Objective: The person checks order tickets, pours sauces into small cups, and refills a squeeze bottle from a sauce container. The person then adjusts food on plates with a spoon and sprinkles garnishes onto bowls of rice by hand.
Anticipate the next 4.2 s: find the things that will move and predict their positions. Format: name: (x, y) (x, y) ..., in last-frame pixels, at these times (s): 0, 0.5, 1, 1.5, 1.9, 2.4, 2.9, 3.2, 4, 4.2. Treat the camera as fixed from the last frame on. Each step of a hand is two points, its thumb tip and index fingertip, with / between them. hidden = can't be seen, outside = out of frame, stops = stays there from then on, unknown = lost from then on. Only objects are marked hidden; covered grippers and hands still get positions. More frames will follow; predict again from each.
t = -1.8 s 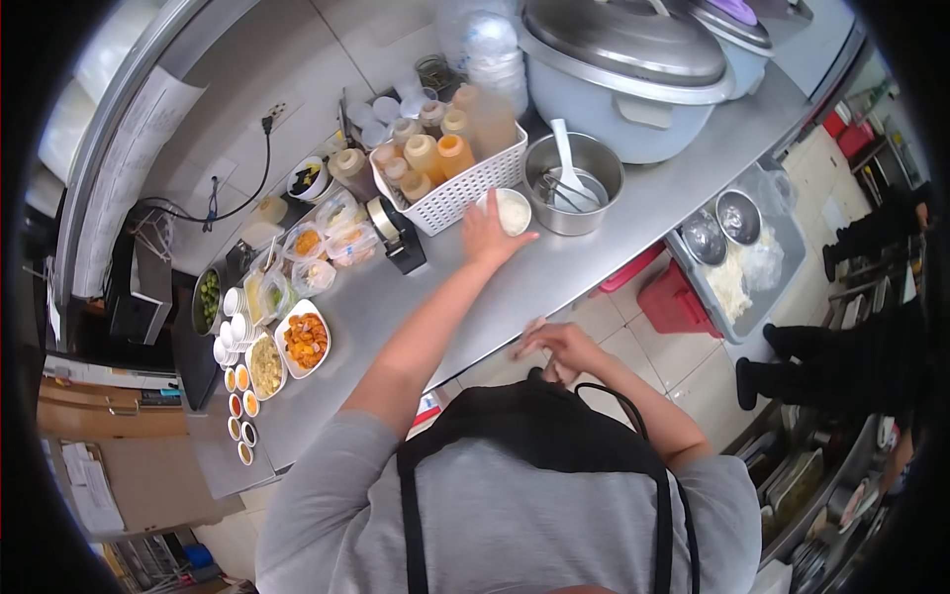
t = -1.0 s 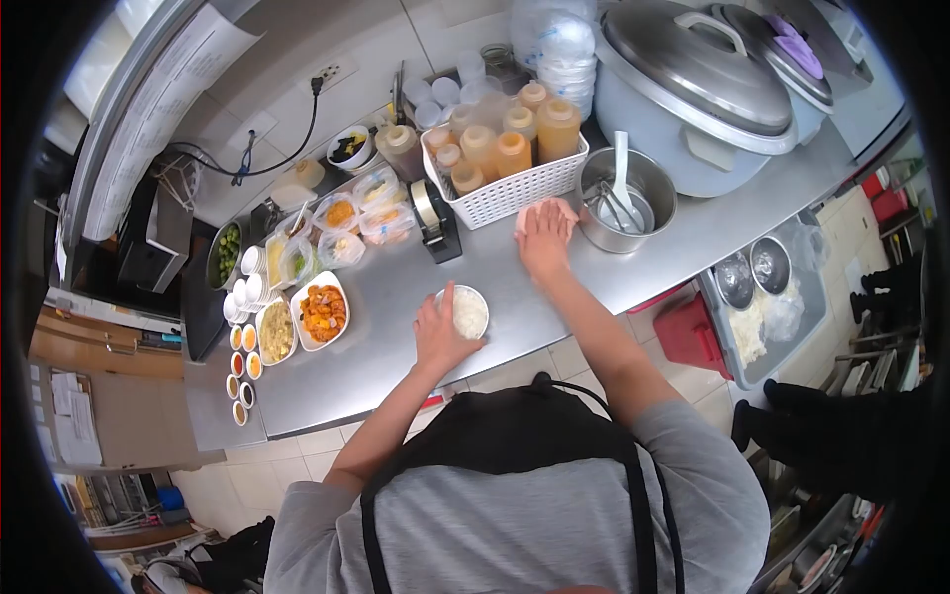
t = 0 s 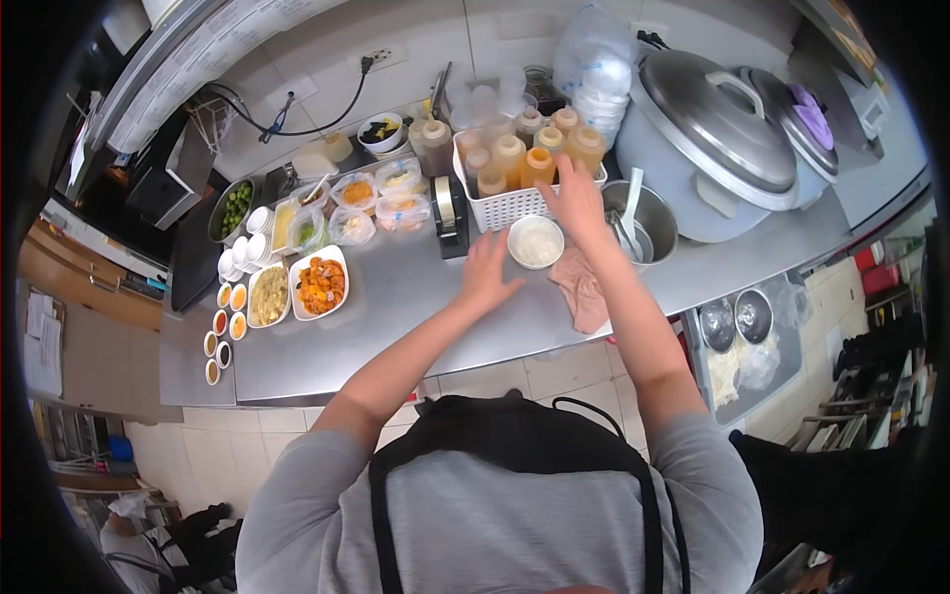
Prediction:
orange-tinted squeeze bottle: (537, 168) (515, 121) (321, 356) (268, 464) (273, 431) (283, 376) (296, 344) stops
small orange bottle cap: (539, 154) (513, 72) (289, 354) (232, 461) (231, 456) (322, 353) (332, 332) stops
left hand: (519, 279)/(505, 226) (446, 257)/(411, 210) (318, 386)/(287, 349) (252, 491)/(233, 459) (260, 467)/(241, 437) (277, 386)/(259, 358) (245, 348)/(220, 319) (125, 516)/(86, 486) (105, 499)/(85, 494) unknown
right hand: (544, 181)/(557, 157) (494, 98)/(513, 59) (259, 378)/(263, 356) (229, 487)/(200, 461) (223, 473)/(199, 462) (316, 368)/(297, 352) (333, 315)/(326, 295) (348, 246)/(346, 229) (538, 203)/(549, 191) (379, 210)/(382, 197)

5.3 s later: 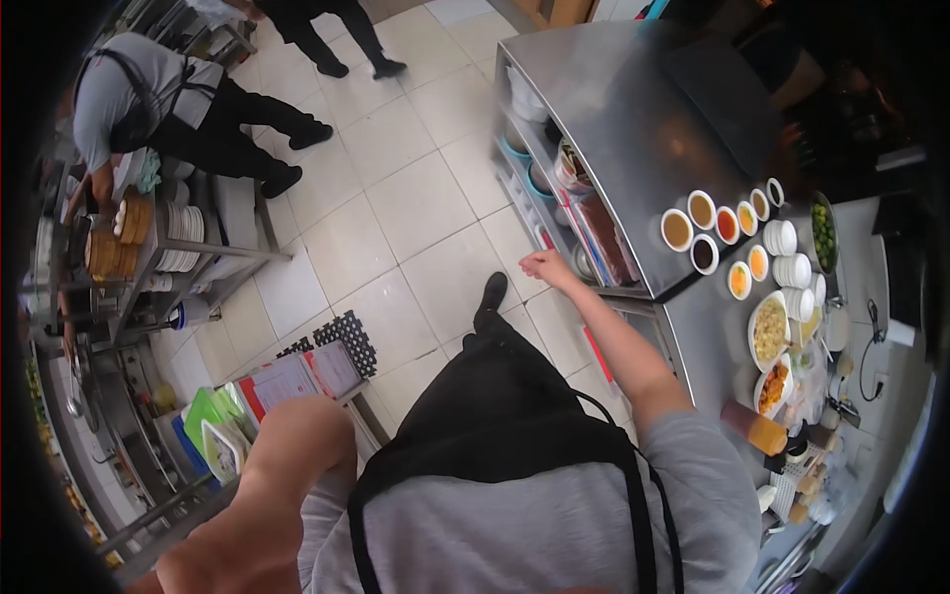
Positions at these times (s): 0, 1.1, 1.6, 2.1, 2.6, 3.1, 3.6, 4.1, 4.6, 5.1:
round plastic sauce container: hidden (532, 177) (521, 194) (503, 212) (574, 354) (709, 493) (755, 477) (766, 476) stops
metal spoon: hidden hidden (515, 205) (495, 223) (550, 368) (661, 438) (732, 479) (773, 503) (782, 499) (768, 506)
right hand: (522, 259)/(520, 260) (542, 181)/(546, 181) (538, 203)/(538, 197) (524, 226)/(530, 214) (575, 403)/(598, 384) (697, 534)/(710, 524) (776, 513)/(776, 510) (782, 504)/(785, 499) (782, 506)/(785, 501) (772, 505)/(772, 503)

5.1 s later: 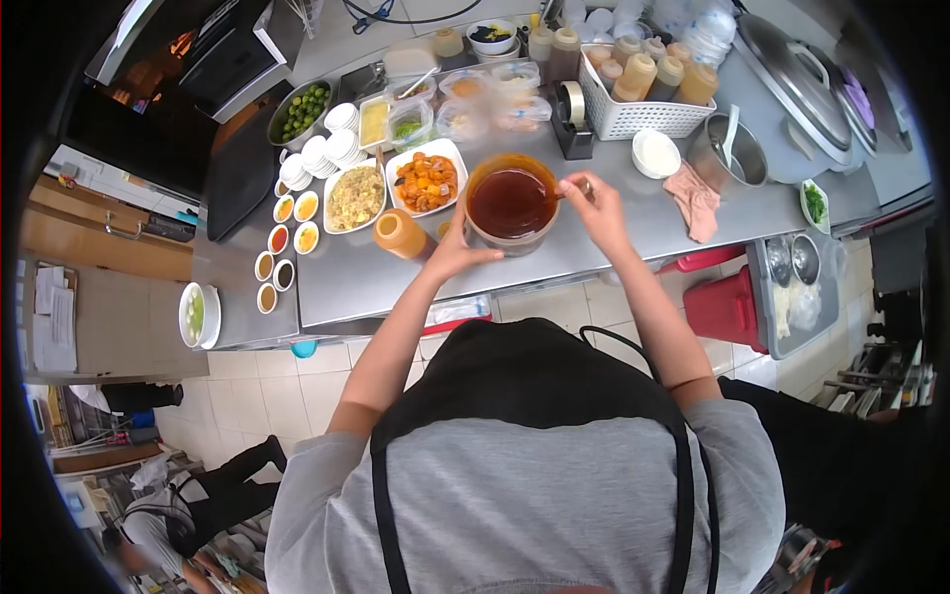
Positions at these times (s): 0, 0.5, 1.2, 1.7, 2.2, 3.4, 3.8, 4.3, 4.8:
round plastic sauce container: (511, 202) (520, 203) (528, 209) (519, 208) (466, 201) (435, 180) (422, 184) (436, 173) (424, 176)
metal spoon: (563, 195) (534, 226) (552, 188) (546, 192) (467, 164) (403, 159) (402, 154) (402, 152) (395, 148)
left hand: (502, 248)/(467, 185) (536, 248)/(480, 207) (524, 273)/(476, 209) (527, 254)/(474, 192) (500, 258)/(407, 225) unknown
right hand: (563, 186)/(560, 186) (531, 227)/(530, 220) (559, 163)/(545, 160) (561, 165)/(543, 162) (457, 126)/(464, 134) (375, 124)/(388, 133) (372, 122)/(388, 131) (369, 120)/(387, 126) (363, 117)/(382, 124)

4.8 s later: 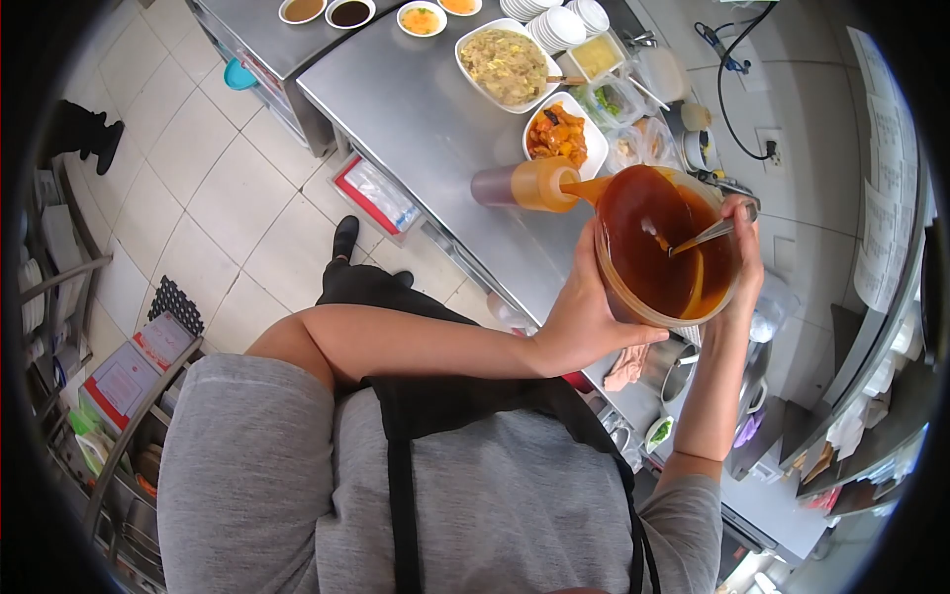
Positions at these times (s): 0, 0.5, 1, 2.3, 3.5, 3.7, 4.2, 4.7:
round plastic sauce container: (668, 247) (673, 244) (677, 241) (681, 241) (660, 237) (659, 238) (654, 244) (644, 247)
metal spoon: (710, 233) (715, 230) (718, 226) (722, 226) (698, 224) (697, 226) (691, 230) (681, 235)
right hand: (748, 205)/(730, 212) (753, 200)/(735, 207) (755, 196)/(739, 204) (760, 195)/(744, 202) (735, 201)/(720, 202) (736, 202)/(720, 203) (731, 208)/(715, 208) (719, 217)/(707, 217)

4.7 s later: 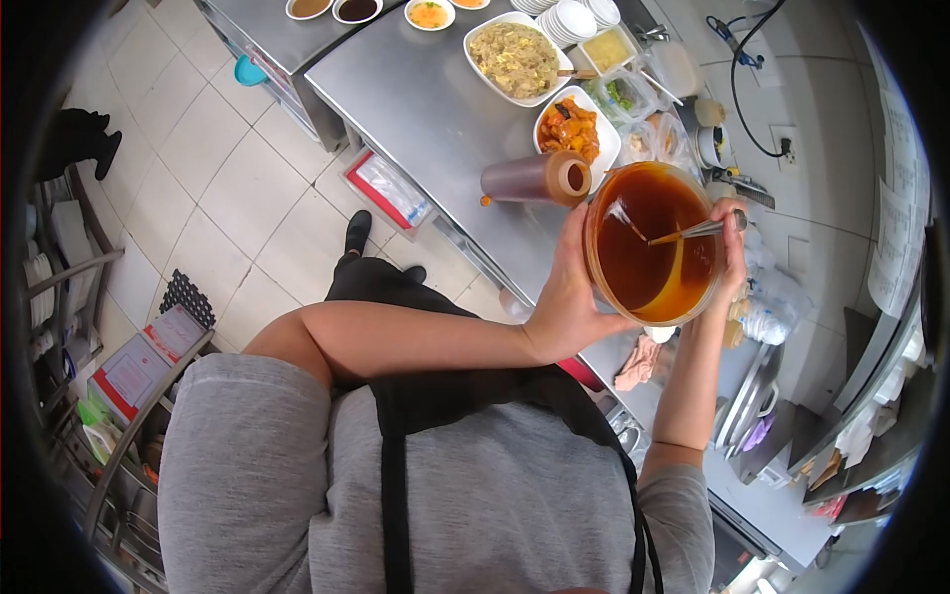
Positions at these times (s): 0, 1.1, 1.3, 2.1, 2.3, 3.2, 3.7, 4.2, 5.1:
round plastic sauce container: (655, 244) (636, 309) (631, 305) (606, 339) (522, 343) (209, 110) (230, 61) hidden hidden
metal spoon: (693, 232) (648, 318) (649, 319) (621, 350) (554, 358) (227, 106) (244, 62) hidden hidden
left hand: (645, 317)/(585, 201) (600, 335)/(630, 265) (605, 305)/(605, 255) (582, 335)/(577, 319) (484, 346)/(476, 329) (153, 307)/(148, 306) (158, 295)/(158, 293) (157, 283)/(157, 280) (259, 184)/(264, 169)
right hand: (732, 214)/(720, 214) (685, 337)/(674, 318) (666, 350)/(654, 337) (618, 372)/(620, 354) (550, 377)/(550, 352) (219, 117)/(225, 110) (232, 73)/(236, 69) (249, 68)/(261, 61) (548, 410)/(546, 415)

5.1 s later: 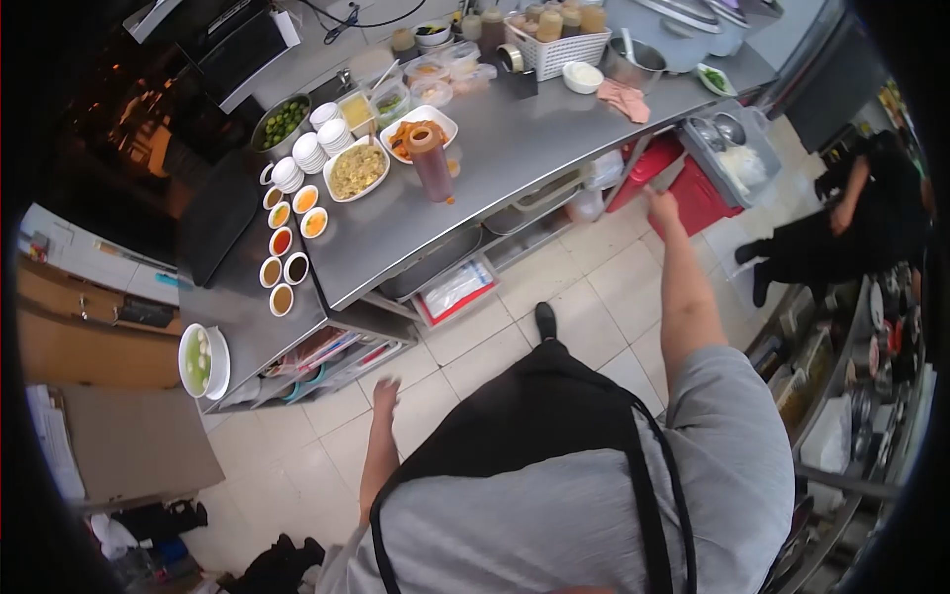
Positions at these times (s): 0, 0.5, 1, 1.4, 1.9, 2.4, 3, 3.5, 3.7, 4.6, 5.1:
pink cloth: (625, 99) (617, 93) (584, 96) (572, 84) (469, 119) (376, 135) (448, 153) (492, 177) (518, 133) (494, 153) (479, 171)
orange-tinted squeeze bottle: (430, 160) (430, 160) (430, 160) (430, 160) (402, 170) (387, 187) (376, 197) (375, 197) (378, 196) (372, 196) (366, 195)
left hand: (400, 378)/(393, 375) (571, 171)/(563, 162) (575, 91)/(570, 92) (452, 132)/(414, 133) (411, 155)/(386, 135) (398, 173)/(372, 154) (386, 179)/(361, 167) (383, 179)/(358, 169) (388, 179)/(362, 167) (378, 177)/(353, 171) (375, 175)/(350, 168)
right hand: (642, 182)/(654, 187) (621, 101)/(630, 93) (584, 98)/(582, 95) (580, 65)/(562, 68) (469, 101)/(459, 106) (382, 138)/(372, 137) (447, 189)/(432, 175) (496, 179)/(485, 175) (521, 141)/(515, 124) (494, 172)/(480, 156) (480, 187)/(461, 184)

